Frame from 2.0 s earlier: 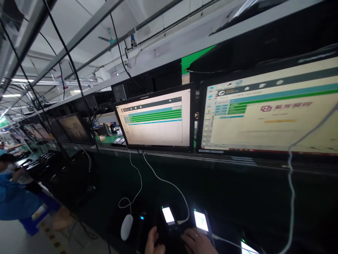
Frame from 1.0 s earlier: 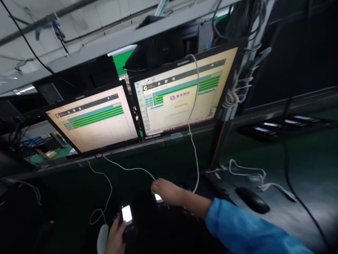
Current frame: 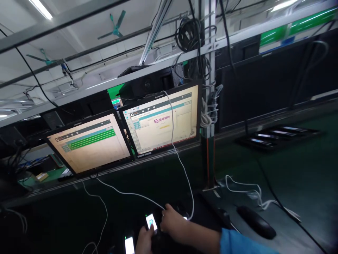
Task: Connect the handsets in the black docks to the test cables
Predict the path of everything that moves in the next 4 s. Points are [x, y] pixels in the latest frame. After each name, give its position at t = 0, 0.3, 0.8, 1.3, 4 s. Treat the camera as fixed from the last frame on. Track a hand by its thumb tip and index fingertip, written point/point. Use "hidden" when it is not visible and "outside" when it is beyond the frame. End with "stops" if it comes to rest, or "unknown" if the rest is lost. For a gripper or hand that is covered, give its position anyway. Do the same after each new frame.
black handset: [154, 223] [152, 225] [139, 230] [164, 239] [149, 172]
white test cable: [129, 193] [131, 190] [135, 186] [132, 190] [128, 189]
right hand: [166, 229]/[167, 232] [167, 227]/[170, 230] [169, 215]/[170, 221] [158, 212]/[155, 212] [156, 221]/[153, 222]

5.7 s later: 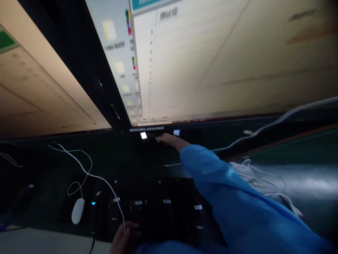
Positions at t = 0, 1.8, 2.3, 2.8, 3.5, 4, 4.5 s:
black handset: [157, 138] [160, 142] [137, 242] [132, 243] [137, 238] [136, 232] outside
white test cable: [98, 177] [81, 192] [23, 227] [68, 182] [78, 183] stops
black barcode scanner: [221, 217] [221, 217] [221, 217] [221, 217] [226, 216] outside outside
left hand: [127, 227]/[130, 225] [109, 235]/[114, 226] [88, 249]/[86, 231] [95, 219]/[93, 210] [147, 247]/[126, 213] [140, 249]/[129, 219] outside/[134, 236]
right hand: [156, 139]/[159, 140] [164, 143]/[165, 145] outside/[148, 231] outside [223, 223]/[222, 218] outside outside

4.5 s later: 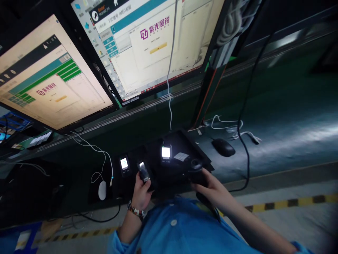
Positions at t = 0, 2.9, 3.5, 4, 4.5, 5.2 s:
black handset: [144, 174] [148, 182] hidden hidden [165, 166] [157, 171]
white test cable: [168, 85] [281, 49] [162, 110] [166, 104] [255, 111] [185, 92]
black barcode scanner: [193, 171] hidden [210, 152] stops
left hand: [150, 179]/[143, 170] [151, 188]/[149, 178] unknown
right hand: [192, 182]/[188, 167] [199, 116]/[196, 121] [181, 177]/[182, 179] [202, 199]/[205, 202] [187, 188]/[181, 178] [168, 182]/[162, 182]

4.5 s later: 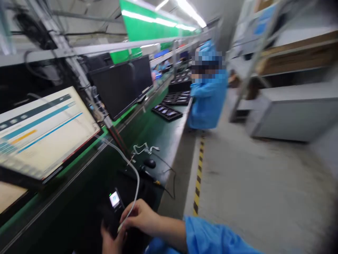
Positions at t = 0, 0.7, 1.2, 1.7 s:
black handset: [111, 222] [108, 237] [96, 241] [89, 243]
white test cable: [121, 154] [95, 154] [97, 151] [95, 147]
left hand: [122, 221]/[107, 214] [121, 239]/[105, 229] [110, 237]/[95, 234] outside
right hand: [122, 229]/[121, 223] [119, 240]/[114, 246] [106, 240]/[103, 243] [123, 211]/[121, 204]

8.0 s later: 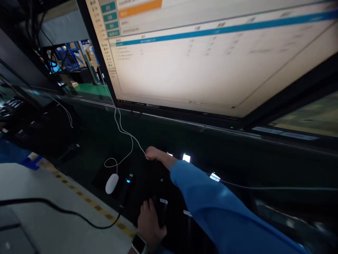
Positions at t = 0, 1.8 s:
white test cable: [127, 133] [184, 162]
left hand: [162, 224]/[151, 198] [160, 212]/[159, 202]
right hand: [144, 156]/[146, 158] [176, 222]/[171, 210]

